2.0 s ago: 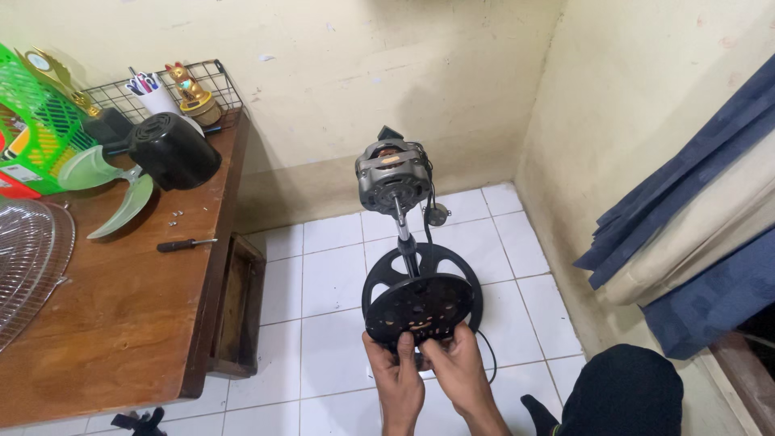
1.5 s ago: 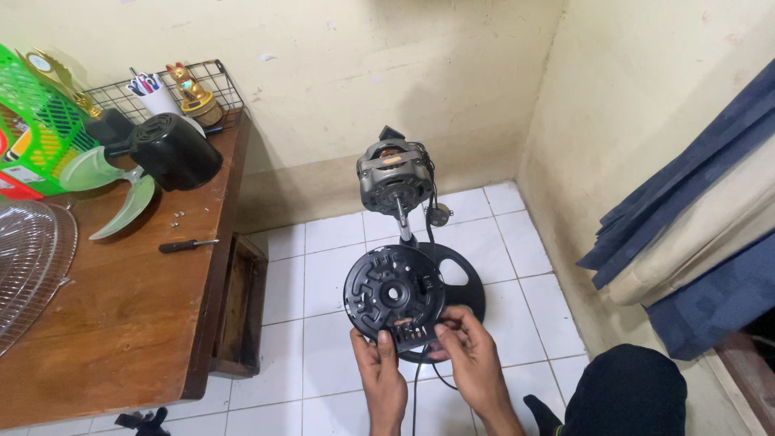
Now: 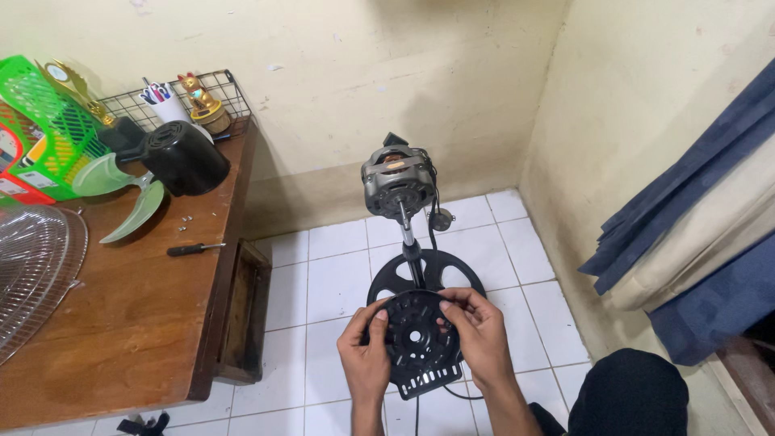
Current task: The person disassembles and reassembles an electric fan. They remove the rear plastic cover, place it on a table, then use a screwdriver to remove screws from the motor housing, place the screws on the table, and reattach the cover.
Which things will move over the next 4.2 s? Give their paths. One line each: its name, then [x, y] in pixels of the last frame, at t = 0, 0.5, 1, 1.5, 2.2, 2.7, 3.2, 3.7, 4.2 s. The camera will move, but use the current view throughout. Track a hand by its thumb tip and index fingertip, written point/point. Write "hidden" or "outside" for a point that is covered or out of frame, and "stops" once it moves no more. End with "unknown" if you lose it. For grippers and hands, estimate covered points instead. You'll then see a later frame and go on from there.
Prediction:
round black plastic cover plate: [415, 338] [418, 341] [423, 340] [409, 321] [428, 309] [426, 309] [413, 304] [382, 305] [302, 302]
left hand: [383, 311]/[391, 301] [384, 314]/[392, 306] [394, 319]/[399, 312] [383, 316]/[384, 298] [364, 343]/[380, 301] [406, 332]/[407, 318] [397, 335]/[396, 323] [361, 342]/[362, 322] [273, 335]/[255, 312]
right hand: [443, 305]/[438, 296] [441, 306]/[440, 303] [424, 307]/[443, 303] [407, 371]/[406, 325] [457, 324]/[445, 317] [462, 311]/[448, 304] [457, 330]/[449, 314] [425, 329]/[420, 313] [344, 317]/[337, 308]

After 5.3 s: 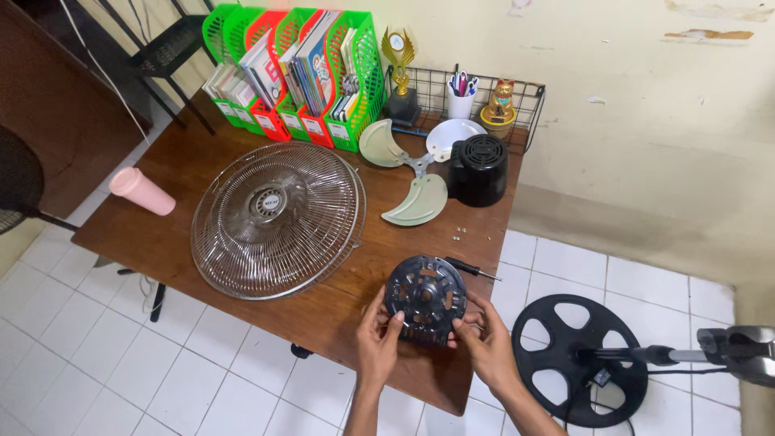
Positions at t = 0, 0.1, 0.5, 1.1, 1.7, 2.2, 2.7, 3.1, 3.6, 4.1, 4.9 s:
round black plastic cover plate: [425, 297] [417, 294] [397, 276] [396, 248] [389, 239] [381, 250] stops
left hand: [402, 313]/[387, 286] [394, 308]/[380, 282] [379, 285]/[366, 265] [395, 272]/[379, 248] [386, 273]/[373, 257] [385, 283]/[372, 259] [422, 321]/[401, 281] [501, 367]/[479, 314] [700, 425]/[683, 362] outside outside
right hand: [457, 323]/[466, 297] [446, 318]/[455, 292] [421, 294]/[428, 277] [420, 264]/[428, 252] [399, 285]/[407, 260] [395, 290]/[403, 258] [457, 346]/[462, 302] [536, 387]/[546, 335] outside outside outside

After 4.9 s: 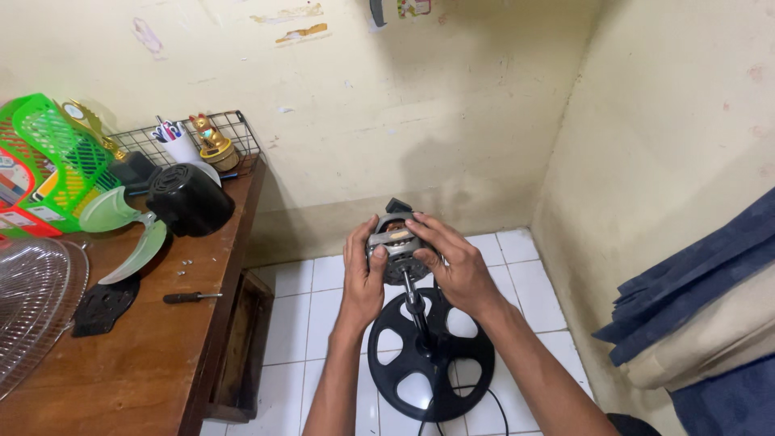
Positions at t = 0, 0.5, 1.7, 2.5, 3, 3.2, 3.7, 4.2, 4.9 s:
left hand: [380, 248]/[375, 219] [371, 243]/[377, 217] [379, 242]/[394, 228] [390, 247]/[369, 220] [373, 237]/[376, 211] [370, 233]/[375, 207] [366, 234]/[376, 206] [394, 302]/[379, 294] [423, 273]/[407, 260]
right hand: [413, 254]/[409, 221] [414, 253]/[412, 222] [417, 241]/[410, 223] [393, 248]/[411, 237] [399, 245]/[400, 213] [402, 255]/[394, 222] [408, 248]/[396, 228] [413, 245]/[403, 224] [408, 252]/[404, 223]

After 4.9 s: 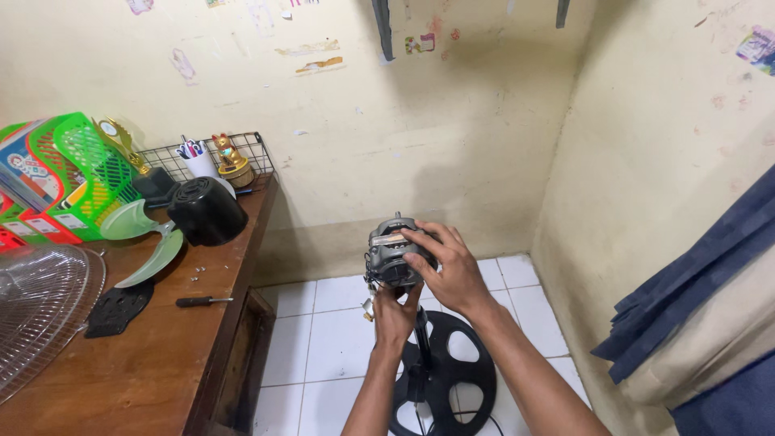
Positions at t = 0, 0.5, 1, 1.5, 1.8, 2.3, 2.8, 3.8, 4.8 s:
black-handled screwdriver: [202, 300] [202, 300] [202, 300] [202, 300] [202, 300] [202, 300] [202, 300] [205, 293] [346, 355]
left hand: [420, 285]/[405, 274] [418, 288]/[413, 278] [419, 293]/[404, 276] [379, 340]/[356, 301] [356, 367]/[317, 326] [303, 375]/[262, 340] [216, 332]/[178, 316] [211, 324]/[193, 315] [343, 359]/[347, 351]
right hand: [406, 258]/[404, 232] [408, 259]/[406, 232] [409, 259]/[403, 232] [414, 297]/[423, 248] [389, 367]/[394, 313] [317, 373]/[316, 321] [234, 331]/[232, 302] [212, 299]/[219, 290] [353, 365]/[346, 347]

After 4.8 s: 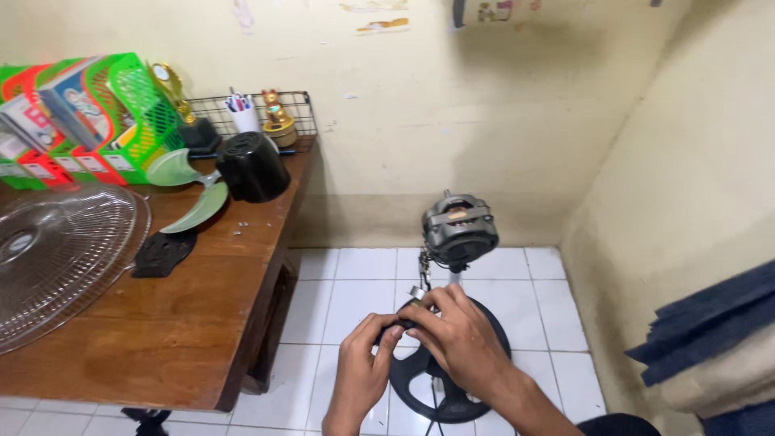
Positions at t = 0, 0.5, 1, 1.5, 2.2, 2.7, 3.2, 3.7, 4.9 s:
black-handled screwdriver: [404, 322] [458, 322] [512, 311] [489, 294] [469, 275] [467, 276] [465, 273] [488, 270] [488, 266]
left hand: [398, 325]/[399, 318] [447, 335]/[452, 331] [465, 262]/[459, 240] [461, 239]/[463, 212] [446, 240]/[455, 209] [445, 247]/[446, 239] [449, 250]/[444, 242] [453, 224]/[453, 209] [455, 239]/[465, 189]
right hand: [412, 333]/[406, 314] [457, 329]/[448, 314] [509, 325]/[496, 315] [493, 303]/[484, 293] [468, 281]/[466, 271] [465, 280]/[465, 270] [477, 269]/[462, 269] [489, 269]/[490, 263] [487, 282]/[493, 259]

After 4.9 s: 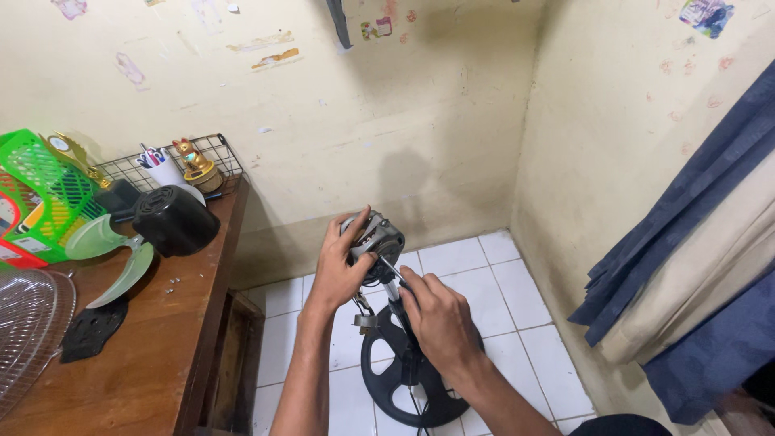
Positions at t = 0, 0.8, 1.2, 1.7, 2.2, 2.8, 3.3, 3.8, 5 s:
left hand: [370, 257]/[369, 207] [368, 258]/[367, 209] [368, 260]/[367, 209] [367, 260]/[368, 211] [366, 262]/[367, 212] [367, 263]/[369, 213] [370, 263]/[368, 213] [373, 267]/[370, 213] [374, 274]/[369, 215]
right hand: [401, 292]/[403, 269] [403, 293]/[403, 273] [401, 285]/[412, 285] [402, 284]/[416, 293] [398, 290]/[414, 280] [396, 293]/[415, 278] [409, 294]/[406, 280] [405, 299]/[409, 285] [400, 298]/[389, 262]

